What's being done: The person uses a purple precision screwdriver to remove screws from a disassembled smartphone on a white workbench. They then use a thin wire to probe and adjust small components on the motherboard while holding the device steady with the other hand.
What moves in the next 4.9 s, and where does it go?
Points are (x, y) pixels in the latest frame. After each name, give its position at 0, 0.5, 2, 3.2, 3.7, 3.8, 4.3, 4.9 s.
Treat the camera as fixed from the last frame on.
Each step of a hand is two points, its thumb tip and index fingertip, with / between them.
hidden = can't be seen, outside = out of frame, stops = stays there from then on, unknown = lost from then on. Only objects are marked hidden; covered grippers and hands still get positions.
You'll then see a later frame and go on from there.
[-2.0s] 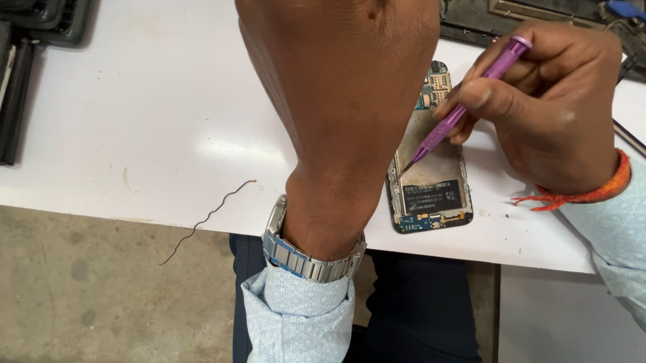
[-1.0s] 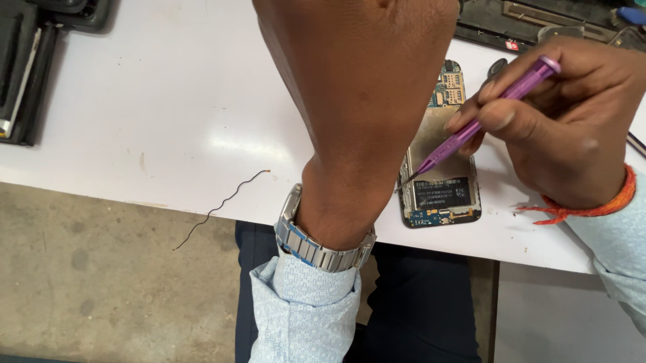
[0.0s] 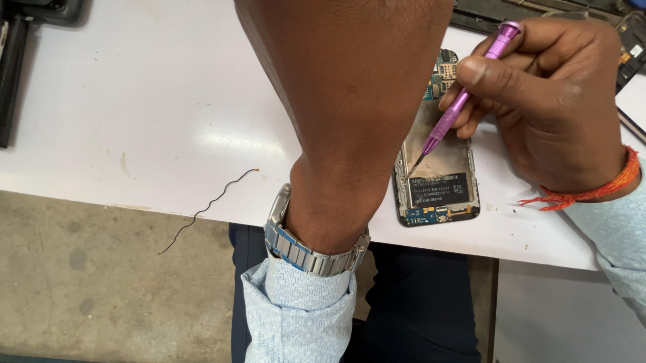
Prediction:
purple precision screwdriver: (463, 98) (458, 99) (489, 125) (505, 131) (502, 132) (500, 132) stops
left hand: outside/(389, 32) outside/(389, 30) outside/(405, 20) outside/(419, 16) outside/(419, 16) outside/(420, 14) outside/(422, 14) outside/(426, 10)
right hand: (472, 63)/(463, 73) (469, 63)/(460, 70) (488, 109)/(511, 110) (510, 121)/(529, 98) (505, 122)/(526, 97) (503, 122)/(526, 98) (500, 119)/(523, 98) (493, 122)/(516, 104)

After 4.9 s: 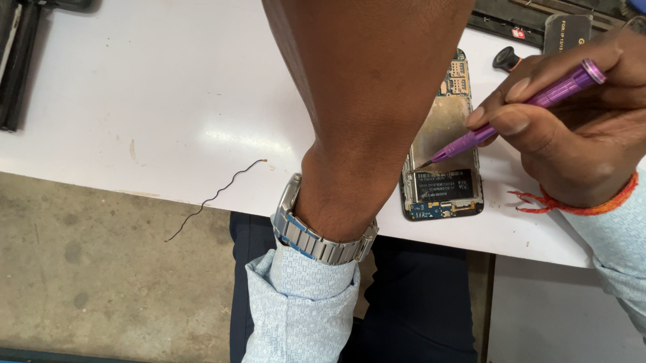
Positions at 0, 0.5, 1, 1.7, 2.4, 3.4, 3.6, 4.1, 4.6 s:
purple precision screwdriver: (508, 117) (507, 129) (509, 148) (487, 121) (509, 119) (485, 127) (496, 139) (476, 124) (502, 131)
left hand: outside outside/(442, 0) outside (446, 160)/(446, 138) (463, 161)/(462, 133) (451, 165)/(455, 141) (454, 180)/(444, 146) (446, 169)/(434, 144) (433, 169)/(448, 147)
right hand: (507, 107)/(530, 90) (496, 124)/(520, 105) (482, 165)/(496, 138) (443, 172)/(472, 116) (496, 177)/(482, 100) (488, 149)/(482, 101) (488, 157)/(488, 118) (465, 151)/(451, 124) (506, 154)/(458, 134)

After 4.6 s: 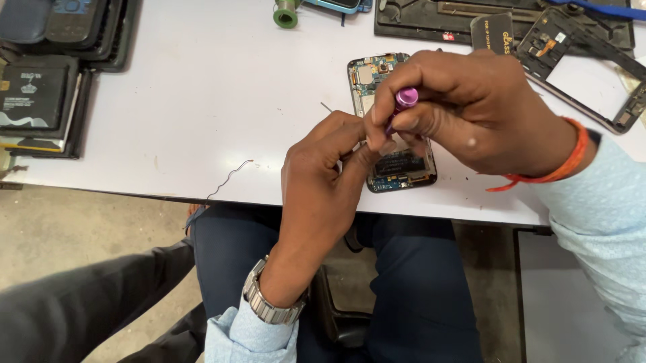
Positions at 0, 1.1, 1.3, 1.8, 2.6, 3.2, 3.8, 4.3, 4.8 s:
purple precision screwdriver: (400, 109) (382, 117) (392, 98) (455, 56) (430, 78) (424, 52) (428, 53) (429, 56) (473, 35)
left hand: (378, 148)/(385, 130) (353, 133)/(360, 93) (343, 129)/(350, 89) (370, 141)/(360, 110) (386, 179)/(370, 150) (385, 177)/(365, 152) (385, 130)/(362, 150) (389, 135)/(354, 157) (334, 94)/(325, 115)
right hand: (400, 123)/(376, 116) (367, 142)/(370, 127) (374, 111)/(383, 99) (472, 3)/(451, 49) (424, 63)/(419, 65) (412, 68)/(412, 71) (414, 73)/(421, 78) (421, 75)/(421, 77) (503, 5)/(477, 29)

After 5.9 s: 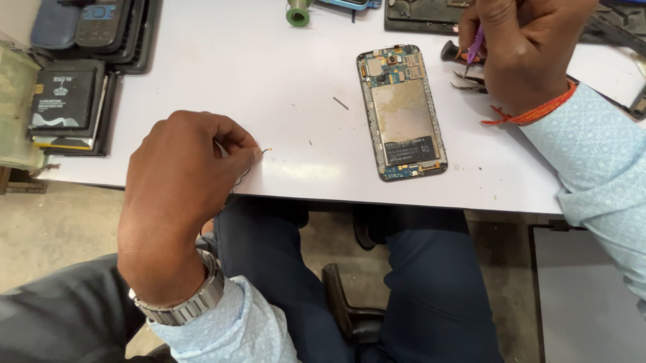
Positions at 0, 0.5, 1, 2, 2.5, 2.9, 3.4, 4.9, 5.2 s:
purple precision screwdriver: (476, 42) (476, 48) (475, 51) (473, 52) (460, 36) (448, 22) (426, 56) (414, 47) (413, 44)
disassembled smartphone: (402, 113) (402, 113) (402, 113) (402, 113) (402, 113) (402, 113) (402, 113) (390, 121) (389, 120)
thin black wire: (239, 179) (289, 127) hidden hidden hidden hidden hidden (315, 113) (319, 111)
left hand: (250, 156)/(248, 153) (278, 129)/(270, 133) (286, 129)/(276, 139) (291, 99)/(282, 110) (352, 71)/(353, 72) (357, 83)/(358, 83) (371, 73)/(370, 76) (359, 88)/(349, 84) (357, 86)/(343, 73)
right hand: outside/(482, 26) (493, 3)/(475, 32) (488, 10)/(472, 43) (483, 6)/(474, 39) (454, 19)/(443, 41) (444, 40)/(433, 33) (405, 68)/(409, 55) (396, 59)/(404, 43) (398, 59)/(402, 38)

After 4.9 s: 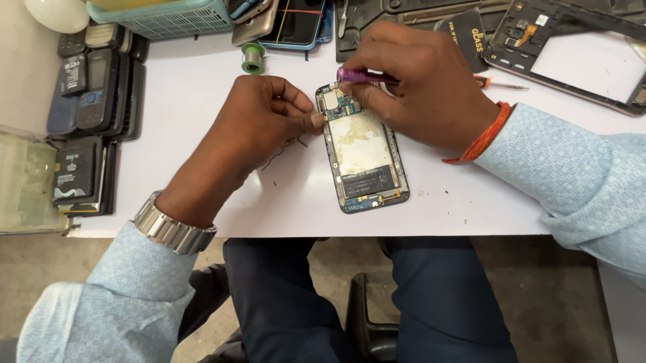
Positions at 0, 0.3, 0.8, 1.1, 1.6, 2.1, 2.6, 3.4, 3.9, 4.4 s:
purple precision screwdriver: (363, 77) (367, 71) (366, 76) (367, 76) (365, 76) (365, 87) (384, 119) (383, 115) stops
thin black wire: (275, 156) (280, 152) (280, 150) (280, 150) (283, 152) (286, 154) (291, 156) (298, 160) (317, 168) (311, 171)
left hand: (321, 121)/(312, 118) (320, 119)/(307, 108) (322, 116)/(307, 105) (322, 117)/(308, 105) (324, 119)/(309, 103) (327, 117)/(313, 107) (328, 120)/(314, 112) (321, 122)/(320, 123) (328, 122)/(317, 131) (323, 124)/(321, 127)
right hand: (348, 90)/(351, 75) (355, 87)/(353, 67) (358, 85)/(355, 73) (356, 85)/(355, 73) (357, 85)/(354, 73) (352, 94)/(348, 82) (369, 110)/(338, 73) (363, 108)/(340, 75) (368, 101)/(339, 71) (364, 105)/(336, 76)

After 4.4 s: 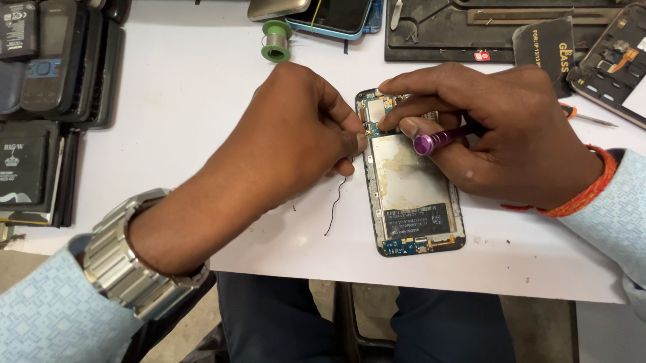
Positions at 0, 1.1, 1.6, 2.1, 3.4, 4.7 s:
purple precision screwdriver: (442, 138) (441, 138) (440, 137) (443, 139) (442, 119) (416, 72)
left hand: (360, 140)/(355, 142) (357, 142)/(355, 125) (359, 142)/(355, 127) (363, 142)/(356, 125) (365, 140)/(354, 125) (363, 143)/(352, 122)
right hand: (419, 125)/(391, 84) (423, 125)/(391, 89) (421, 123)/(393, 90) (419, 120)/(388, 91) (418, 109)/(401, 70) (378, 125)/(377, 85)

